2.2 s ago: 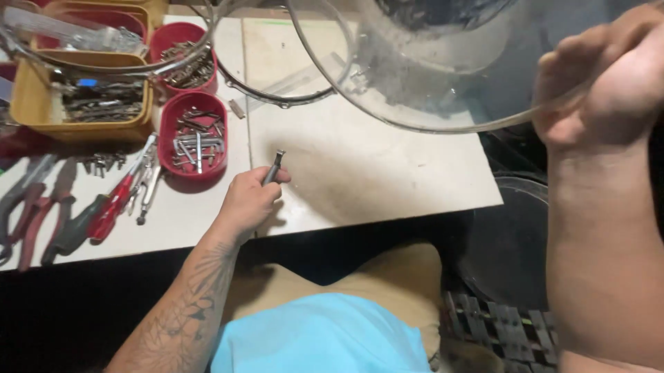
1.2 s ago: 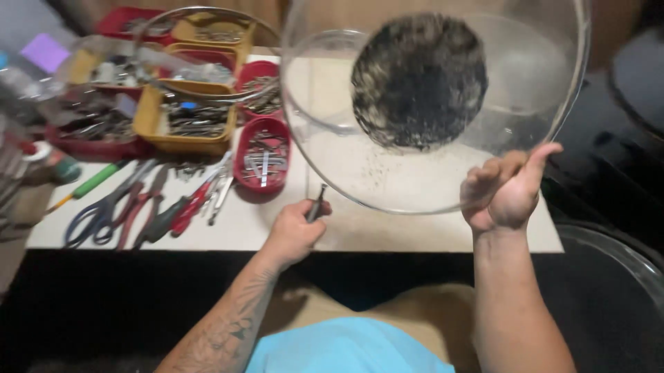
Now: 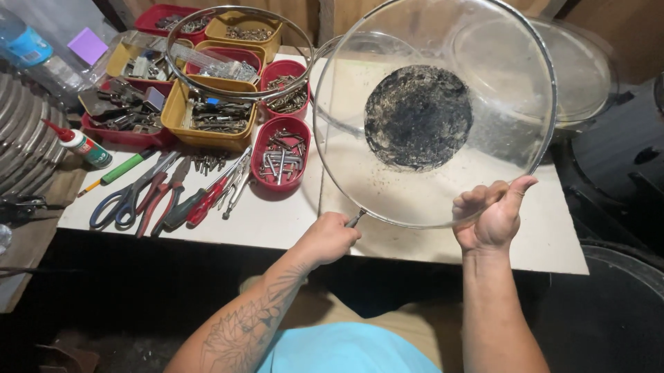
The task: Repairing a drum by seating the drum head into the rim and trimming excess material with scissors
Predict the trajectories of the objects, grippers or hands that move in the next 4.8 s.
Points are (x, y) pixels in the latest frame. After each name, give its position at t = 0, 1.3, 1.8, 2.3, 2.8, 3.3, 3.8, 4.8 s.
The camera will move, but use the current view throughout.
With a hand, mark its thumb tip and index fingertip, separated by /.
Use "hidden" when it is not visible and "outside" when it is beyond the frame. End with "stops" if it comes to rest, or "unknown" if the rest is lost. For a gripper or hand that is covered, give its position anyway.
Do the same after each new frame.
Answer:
clear drum head with black center patch: (418, 117) (430, 114) (432, 109) (431, 110) (435, 109) (425, 112) (435, 110) (439, 111)
left hand: (355, 239)/(354, 244) (356, 241)/(363, 241) (354, 240)/(364, 232) (353, 244)/(361, 238) (354, 238)/(363, 235) (352, 233)/(345, 238) (350, 230)/(344, 237) (338, 236)/(341, 239)
right hand: (533, 183)/(493, 205) (537, 171)/(497, 196) (546, 179)/(504, 203) (547, 180)/(505, 203) (552, 182)/(513, 203) (547, 182)/(504, 202) (547, 179)/(505, 201) (553, 184)/(509, 204)

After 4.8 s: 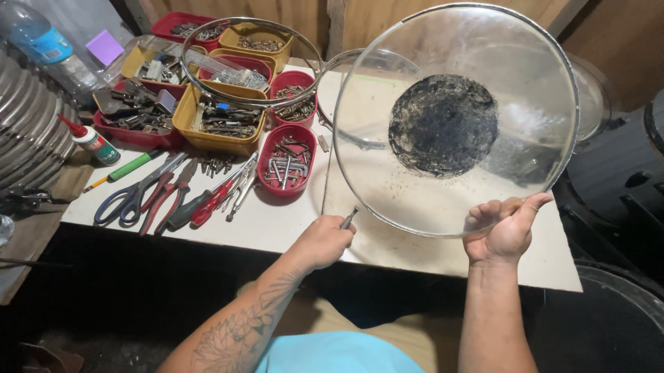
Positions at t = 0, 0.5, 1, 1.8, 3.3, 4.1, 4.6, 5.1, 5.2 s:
clear drum head with black center patch: (443, 125) (435, 126) (428, 125) (436, 126) stops
left hand: (342, 241)/(344, 244) (352, 237)/(344, 245) (345, 233)/(342, 240) (352, 234)/(341, 243) (350, 233)/(348, 240) (343, 230)/(343, 238) (346, 224)/(344, 230) (350, 227)/(353, 233) (351, 228)/(356, 233)
right hand: (550, 198)/(508, 217) (547, 196)/(506, 214) (544, 197)/(504, 214) (546, 191)/(505, 212) (543, 189)/(504, 214) (548, 199)/(506, 215) (550, 198)/(508, 214) (545, 184)/(506, 208) (545, 183)/(504, 208)

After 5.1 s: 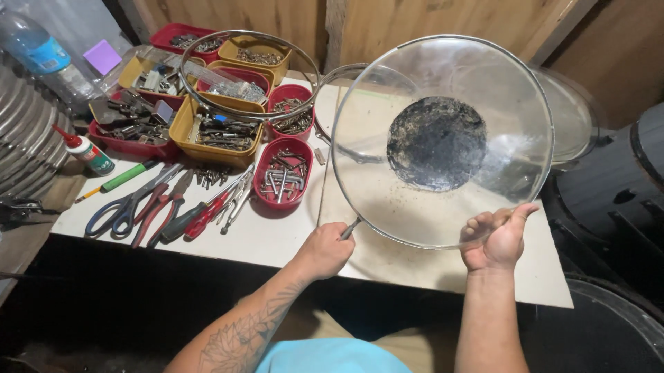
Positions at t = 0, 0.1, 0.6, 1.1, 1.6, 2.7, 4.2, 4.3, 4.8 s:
clear drum head with black center patch: (436, 143) (433, 144) (425, 151) (412, 187) (415, 195) (472, 256) (401, 238) (401, 239) (396, 245)
small black end-cutting nippers: (351, 229) (350, 229) (331, 182) (335, 196) (341, 202) hidden (209, 183) stops
red-handled screwdriver: (209, 213) (209, 213) (209, 213) (209, 213) (209, 213) (196, 225) (234, 225) (245, 222) (327, 222)
left hand: (346, 242)/(349, 248) (347, 243)/(352, 248) (340, 211)/(352, 195) (347, 231)/(363, 209) (349, 239)/(364, 218) (250, 206)/(249, 215) (220, 243)/(224, 229) (233, 244)/(235, 230) (323, 241)/(319, 223)
right hand: (537, 203)/(499, 226) (538, 202)/(498, 225) (515, 200)/(496, 208) (509, 198)/(502, 217) (515, 209)/(503, 222) (403, 267)/(383, 263) (358, 310)/(383, 295) (352, 298)/(379, 280) (379, 206)/(392, 186)

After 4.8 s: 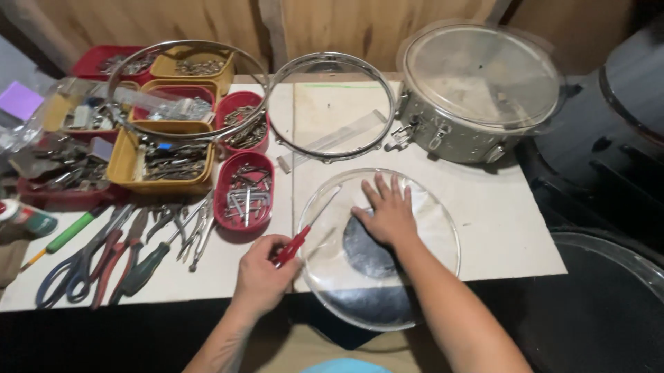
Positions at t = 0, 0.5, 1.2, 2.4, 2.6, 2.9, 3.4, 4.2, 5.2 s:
red-handled screwdriver: (299, 239) (360, 193) (351, 192) (359, 190) (356, 190) (359, 187) (355, 185) (352, 186) (345, 184)
left hand: (297, 262)/(290, 243) (354, 209)/(354, 192) (344, 203)/(343, 192) (356, 198)/(354, 192) (354, 196)/(353, 190) (353, 199)/(356, 190) (351, 193)/(355, 185) (350, 192)/(351, 186) (341, 189)/(345, 183)
right hand: (352, 210)/(363, 184) (356, 214)/(363, 194) (350, 230)/(353, 203) (350, 232)/(353, 204) (348, 232)/(351, 203) (347, 233)/(353, 204) (350, 233)/(351, 203) stops

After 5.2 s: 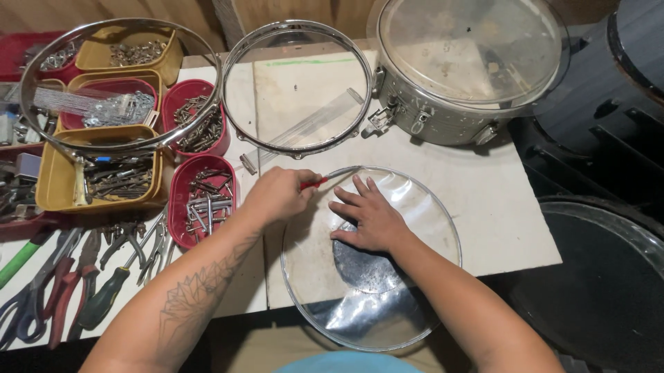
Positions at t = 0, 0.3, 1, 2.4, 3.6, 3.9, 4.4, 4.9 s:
red-handled screwdriver: (320, 181) (319, 182) (323, 182) (329, 183) (310, 193) (314, 190) (321, 187) (331, 188)
left hand: (314, 190)/(318, 180) (310, 194)/(318, 182) (314, 193)/(320, 182) (326, 194)/(329, 185) (304, 205)/(304, 192) (307, 202)/(307, 190) (316, 200)/(316, 189) (319, 202)/(328, 189)
right hand: (330, 238)/(328, 206) (330, 238)/(327, 206) (331, 238)/(327, 206) (330, 237)/(328, 206) (337, 217)/(348, 184) (337, 216)/(347, 184) (336, 219)/(344, 188) (333, 214)/(345, 184)

